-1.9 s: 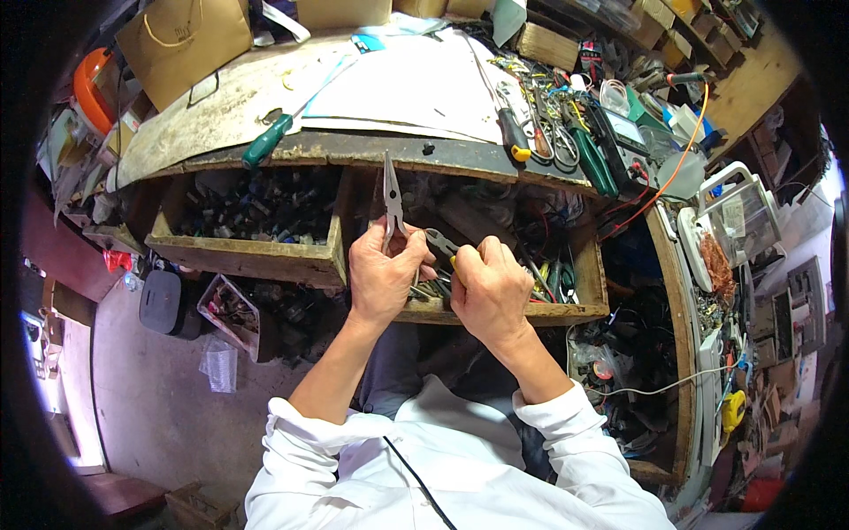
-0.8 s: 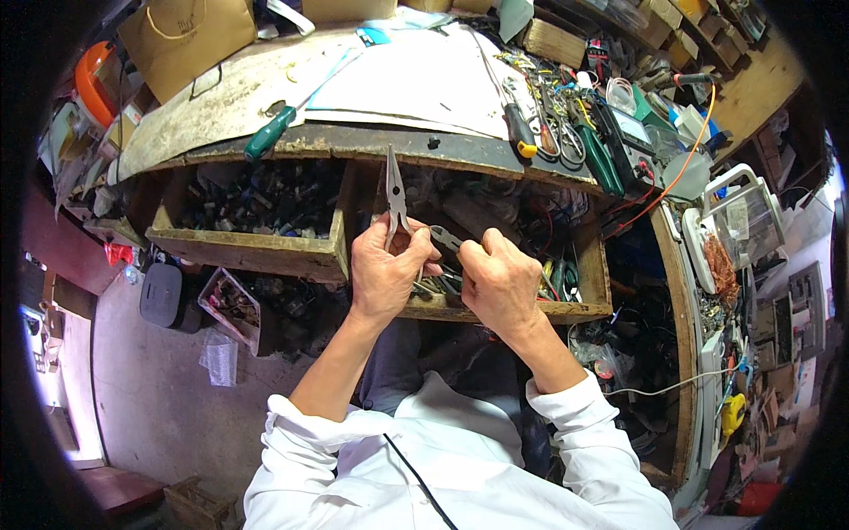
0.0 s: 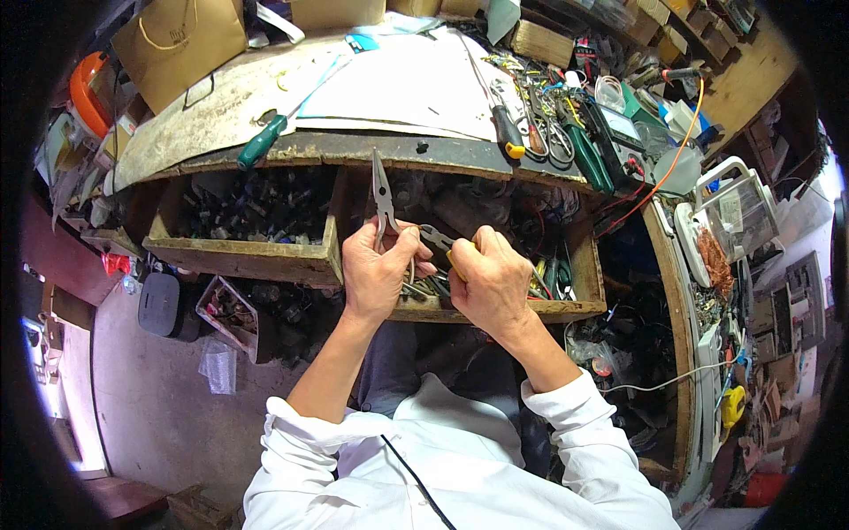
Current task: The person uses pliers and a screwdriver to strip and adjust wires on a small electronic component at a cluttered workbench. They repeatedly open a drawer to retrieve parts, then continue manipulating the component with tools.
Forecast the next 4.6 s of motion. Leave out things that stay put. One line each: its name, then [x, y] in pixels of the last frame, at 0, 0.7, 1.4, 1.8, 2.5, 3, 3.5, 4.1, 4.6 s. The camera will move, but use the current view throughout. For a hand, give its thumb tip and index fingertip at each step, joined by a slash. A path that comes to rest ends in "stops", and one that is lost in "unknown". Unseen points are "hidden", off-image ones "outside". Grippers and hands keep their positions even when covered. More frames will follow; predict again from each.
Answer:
grey needle-nose pliers: [383, 203] [402, 227] [432, 221] [447, 229] [455, 234] [452, 231] [425, 211] [416, 208] [417, 207]
yellow-handled cutting pliers: [448, 250] [463, 227] [520, 201] [529, 196] [514, 197] [497, 175] [491, 201] [454, 195] [447, 193]
tiny metal component: hidden [431, 236] [471, 201] [483, 188] [479, 196] [477, 194] [438, 167] [426, 164] [425, 164]
left hand: [414, 227]/[416, 230] [425, 239]/[425, 230] [447, 244]/[446, 235] [455, 254]/[457, 242] [460, 256]/[466, 257] [455, 250]/[457, 251] [437, 228]/[434, 251] [426, 220]/[425, 243] [427, 221]/[427, 243]
right hand: [462, 270]/[466, 263] [438, 243]/[461, 250] [482, 207]/[505, 216] [490, 196]/[511, 207] [488, 208]/[498, 207] [478, 201]/[502, 194] [479, 217]/[500, 220] [456, 215]/[471, 207] [449, 219]/[461, 210]

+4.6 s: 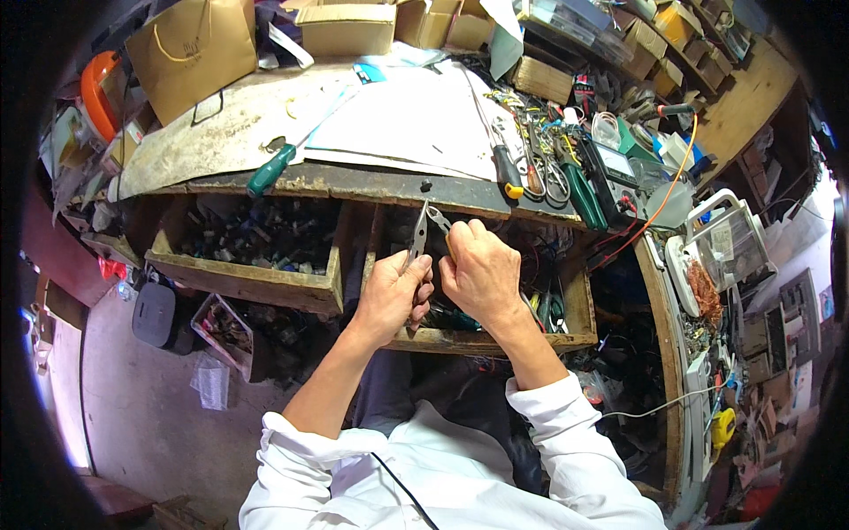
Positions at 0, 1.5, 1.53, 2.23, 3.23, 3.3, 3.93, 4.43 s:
right hand: [449, 254]/[460, 247] [439, 257]/[452, 253] [438, 256]/[451, 252] [435, 261]/[433, 260] [439, 252]/[450, 250] [438, 253]/[449, 251] [433, 264]/[435, 262] [441, 254]/[453, 247]

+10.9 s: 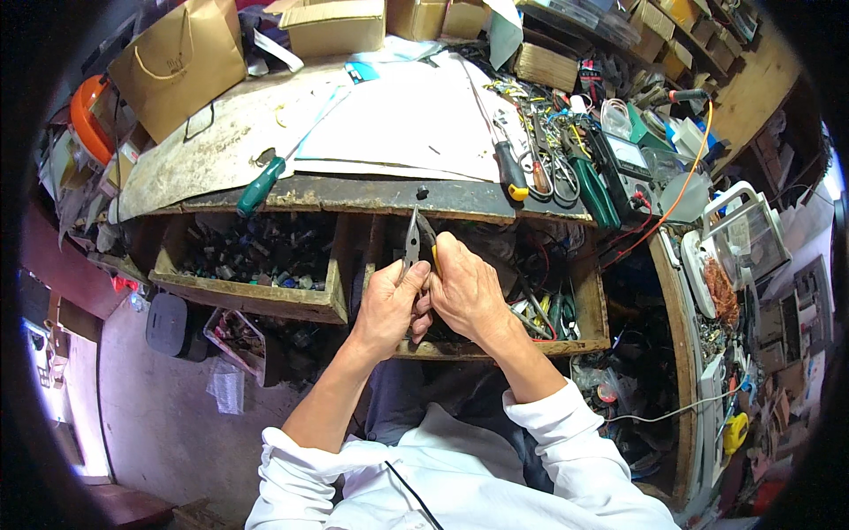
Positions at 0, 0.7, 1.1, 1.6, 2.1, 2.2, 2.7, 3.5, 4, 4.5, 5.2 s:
right hand: [432, 266]/[445, 257] [438, 271]/[448, 265] [446, 272]/[460, 268] [436, 265]/[451, 260] [435, 264]/[449, 258] [434, 263]/[449, 256] [436, 267]/[448, 257] [436, 263]/[447, 258] [438, 267]/[441, 262] [432, 272]/[436, 270] [436, 267]/[447, 264]

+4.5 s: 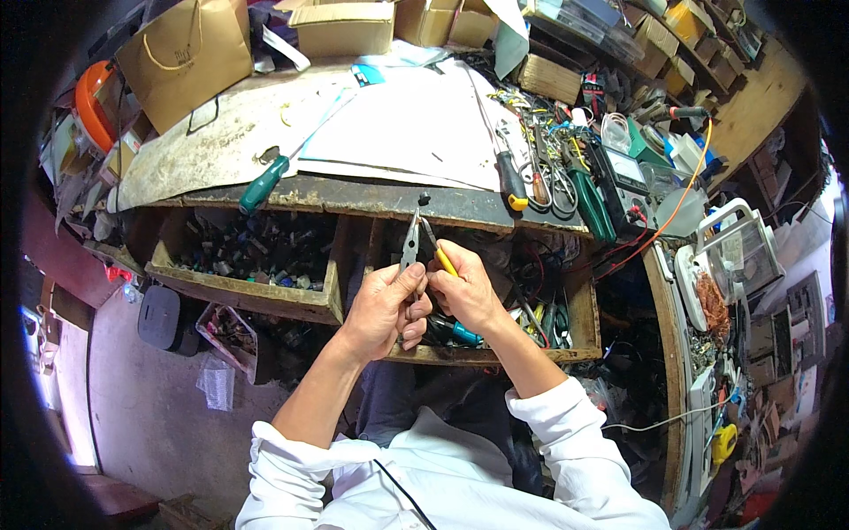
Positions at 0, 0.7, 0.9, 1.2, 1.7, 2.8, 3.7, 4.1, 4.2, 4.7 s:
yellow-handled cutting pliers: [442, 256] [450, 252] [459, 252] [494, 232] [497, 222] [536, 157] hidden hidden hidden [531, 184]
right hand: [430, 277]/[434, 276] [435, 272]/[445, 270] [444, 274]/[458, 268] [486, 254]/[496, 250] [506, 236]/[516, 227] [528, 166]/[541, 162] [482, 195]/[486, 190] [483, 193]/[487, 185] [483, 190]/[490, 183] [490, 235]/[497, 241]

